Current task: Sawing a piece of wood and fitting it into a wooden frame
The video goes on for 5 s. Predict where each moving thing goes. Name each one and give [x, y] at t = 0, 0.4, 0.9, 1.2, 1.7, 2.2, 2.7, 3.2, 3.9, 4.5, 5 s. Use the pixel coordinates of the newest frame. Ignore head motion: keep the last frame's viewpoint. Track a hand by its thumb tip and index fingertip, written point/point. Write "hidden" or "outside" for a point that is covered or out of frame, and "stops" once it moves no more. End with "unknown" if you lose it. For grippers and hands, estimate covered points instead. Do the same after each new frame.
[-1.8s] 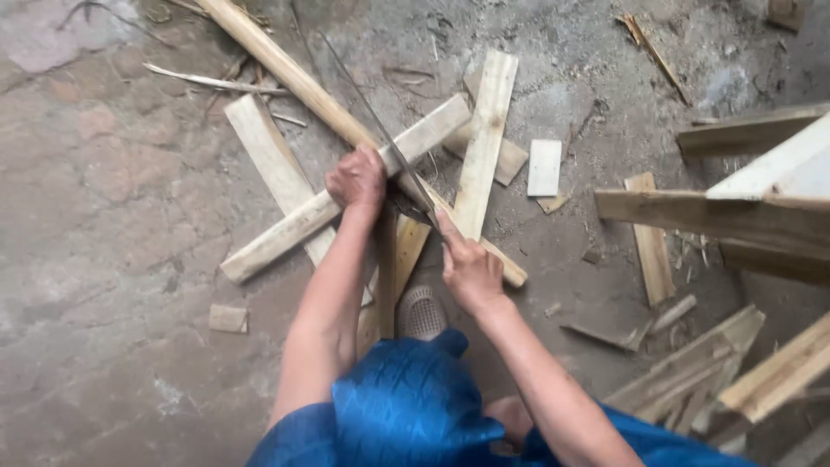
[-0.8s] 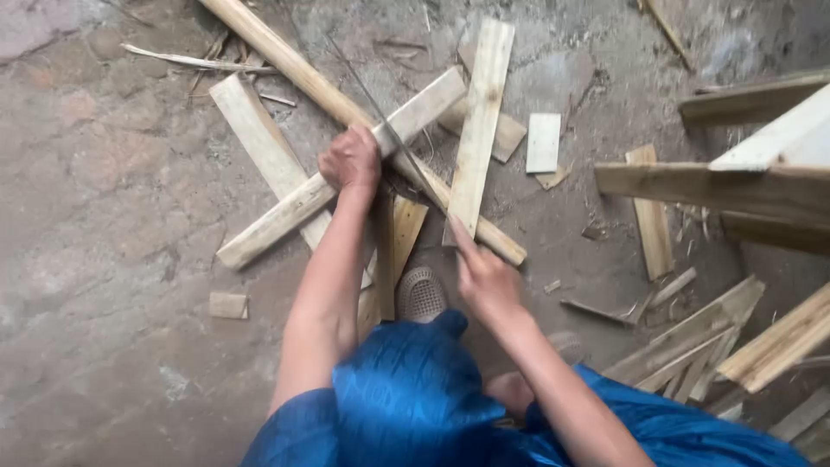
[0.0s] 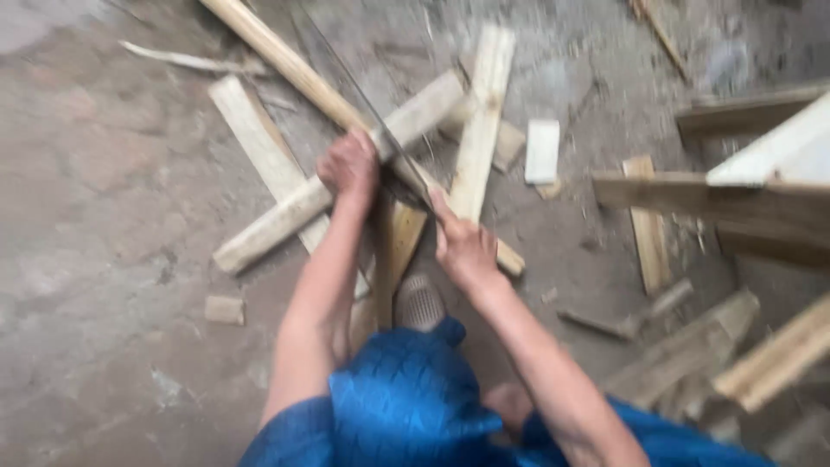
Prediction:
hand saw: [386, 132] [406, 164] [390, 141] [435, 209] [445, 216] [447, 211] [445, 213] [430, 200] [425, 154] stops
pale wooden slat: [340, 174] [332, 167] [336, 164] [334, 169] [338, 166] [334, 165] [330, 161] [323, 158] [328, 159] [340, 164] [342, 161]
pale knotted plank: [481, 127] [481, 127] [481, 127] [481, 127] [481, 127] [481, 127] [481, 127] [481, 127] [481, 127] [489, 117] [550, 116]
left hand: [350, 131]/[356, 149] [352, 136]/[355, 152] [356, 131]/[360, 145] [347, 126]/[357, 146] [355, 123]/[363, 143] [358, 120]/[355, 136] [346, 116]/[355, 140] [341, 112]/[347, 134] [346, 120]/[349, 139] [356, 121]/[356, 146] [370, 123]/[361, 146]
right hand: [441, 227]/[430, 194] [473, 271]/[460, 235] [468, 254]/[456, 220] [490, 294]/[478, 261] [493, 314]/[483, 275] [489, 312]/[479, 272] [486, 310]/[479, 268] [472, 298]/[463, 262] [455, 237]/[454, 207] [456, 177]/[465, 163] [468, 228]/[485, 202]

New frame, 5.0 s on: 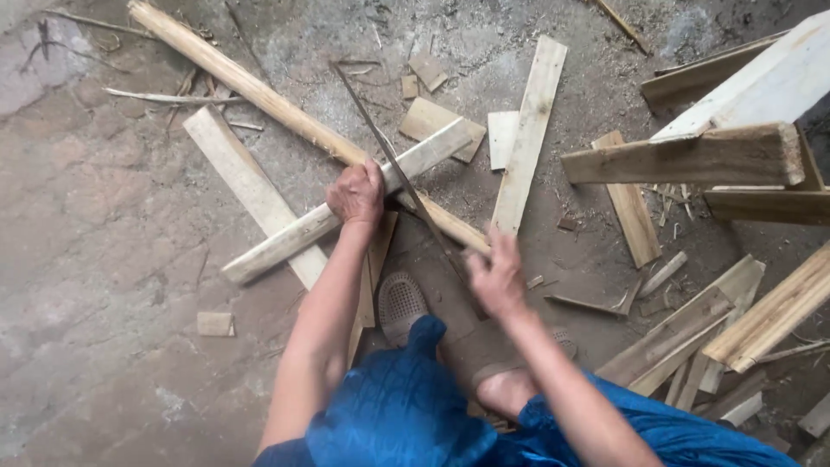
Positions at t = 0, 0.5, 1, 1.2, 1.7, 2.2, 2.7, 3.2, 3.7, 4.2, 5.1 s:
hand saw: [410, 189] [410, 211] [409, 216] [417, 215] [411, 233] [411, 251] [418, 248] [409, 246] [409, 260] [397, 226] [408, 237]
pale wooden slat: [348, 201] [348, 204] [354, 206] [358, 205] [349, 203] [332, 182] [340, 165] [320, 179] [334, 185] [339, 199] [351, 198]
left hand: [370, 164]/[365, 186] [374, 157]/[359, 174] [388, 198]/[374, 172] [393, 203]/[379, 176] [386, 194]/[372, 168] [307, 235]/[281, 200] [282, 222]/[269, 195] [354, 164]/[342, 143] [375, 185]/[355, 159] [374, 182]/[365, 166] [359, 160]/[371, 181]
right hand: [472, 252]/[486, 225] [459, 302]/[466, 267] [472, 297]/[473, 265] [471, 299]/[475, 268] [467, 308]/[465, 273] [447, 302]/[445, 268] [451, 304]/[453, 271] [448, 303]/[449, 269] [447, 310]/[446, 273] [464, 304]/[461, 269] [478, 321]/[477, 286]

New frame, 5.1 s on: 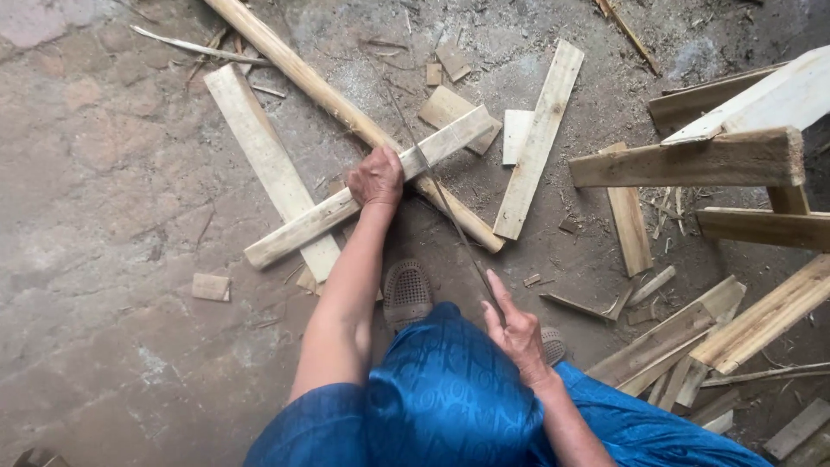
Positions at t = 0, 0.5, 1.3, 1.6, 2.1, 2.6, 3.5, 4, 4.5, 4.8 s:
hand saw: [447, 210] [437, 189] [441, 237] [443, 208] [444, 225] [464, 239] [453, 193] [437, 177] [438, 189] [434, 180]
pale wooden slat: [370, 187] [371, 188] [364, 207] [353, 182] [353, 205] [369, 195] [379, 198] stops
left hand: [383, 152]/[392, 174] [389, 150]/[386, 171] [384, 167]/[386, 185] [360, 143]/[368, 166] [373, 167]/[370, 181] [393, 164]/[390, 173] [405, 172]/[394, 175] [405, 159]/[393, 180] [396, 161]/[394, 182] [396, 163]/[394, 185]
right hand: [487, 313]/[492, 276] [463, 269]/[463, 238] [469, 334]/[474, 295] [479, 298]/[486, 262] [496, 328]/[495, 280] [512, 351]/[513, 304] [490, 293]/[492, 265] [482, 277]/[485, 251] [479, 284]/[482, 259] [467, 269]/[470, 242]

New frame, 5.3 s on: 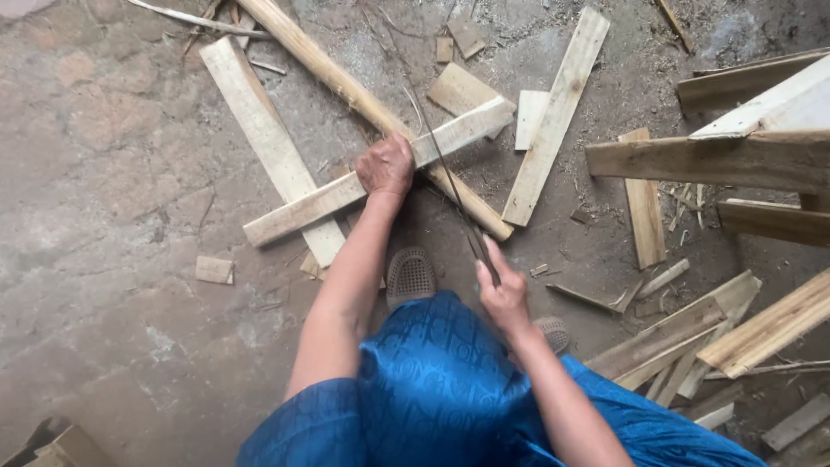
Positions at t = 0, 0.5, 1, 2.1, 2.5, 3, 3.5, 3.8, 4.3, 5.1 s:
hand saw: [444, 166] [446, 165] [448, 161] [460, 201] [451, 186] [457, 209] [459, 211] [435, 153] [448, 187] [436, 131]
pale wooden slat: [379, 173] [382, 177] [388, 181] [385, 183] [382, 190] [380, 185] [377, 180] [376, 183] [379, 186] [385, 179]
right hand: [476, 266]/[480, 239] [474, 250]/[479, 223] [468, 240]/[474, 212] [483, 297]/[488, 268] [478, 283]/[485, 255] [477, 303]/[483, 276] [485, 318]/[497, 288] [464, 254]/[472, 228] [473, 282]/[480, 253] [458, 232]/[468, 206]

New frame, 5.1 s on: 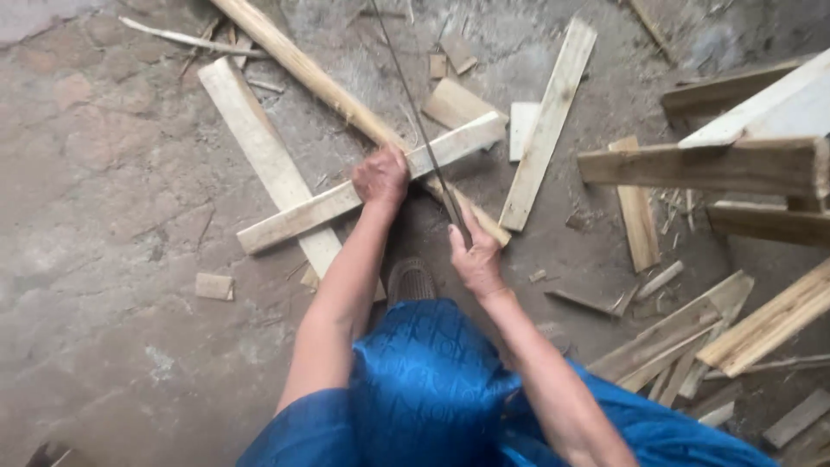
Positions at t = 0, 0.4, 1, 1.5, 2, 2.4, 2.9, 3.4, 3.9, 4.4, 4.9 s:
hand saw: [423, 136] [430, 170] [417, 134] [414, 149] [428, 163] [429, 144] [421, 168] [437, 204] [521, 167] [509, 145] [509, 145]
pale wooden slat: [372, 183] [366, 185] [361, 180] [357, 189] [362, 186] [368, 175] [338, 167] [339, 178] [352, 179] [364, 207] [360, 208]
left hand: [391, 151]/[389, 172] [390, 147]/[389, 171] [390, 148]/[389, 168] [388, 159]/[385, 181] [385, 152]/[383, 174] [383, 149]/[383, 168] [348, 131]/[352, 154] [354, 135]/[361, 169] [399, 174]/[381, 161] [421, 199]/[416, 189] [432, 189]/[410, 194]
right hand: [447, 234]/[456, 209] [455, 268]/[462, 239] [451, 246]/[457, 220] [449, 255]/[454, 226] [446, 265]/[455, 236] [442, 237]/[450, 212] [467, 279]/[469, 246] [486, 324]/[493, 282] [499, 268]/[514, 236] [466, 192]/[478, 168] [462, 193]/[485, 187]

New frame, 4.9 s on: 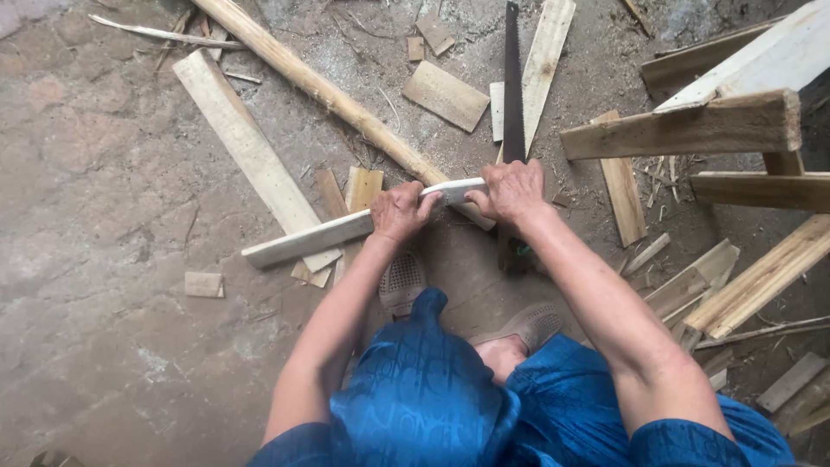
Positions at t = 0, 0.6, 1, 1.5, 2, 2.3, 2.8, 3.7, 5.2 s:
pale wooden slat: [370, 222] [350, 250] [354, 289] [449, 342] outside outside [730, 333] [663, 306] [660, 303]
short pale wood block: hidden [481, 212] [437, 233] hidden hidden hidden hidden hidden hidden
left hand: [438, 196]/[417, 203] [412, 235]/[399, 194] [402, 283]/[419, 258] [540, 362]/[494, 358] outside outside [637, 339]/[671, 297] [607, 297]/[619, 297] [603, 323]/[640, 277]
right hand: [468, 196]/[492, 188] [491, 215]/[492, 205] [438, 237]/[437, 205] [556, 278]/[533, 276] outside [759, 433]/[769, 408] [696, 339]/[728, 324] [651, 321]/[662, 312] [669, 329]/[657, 324]

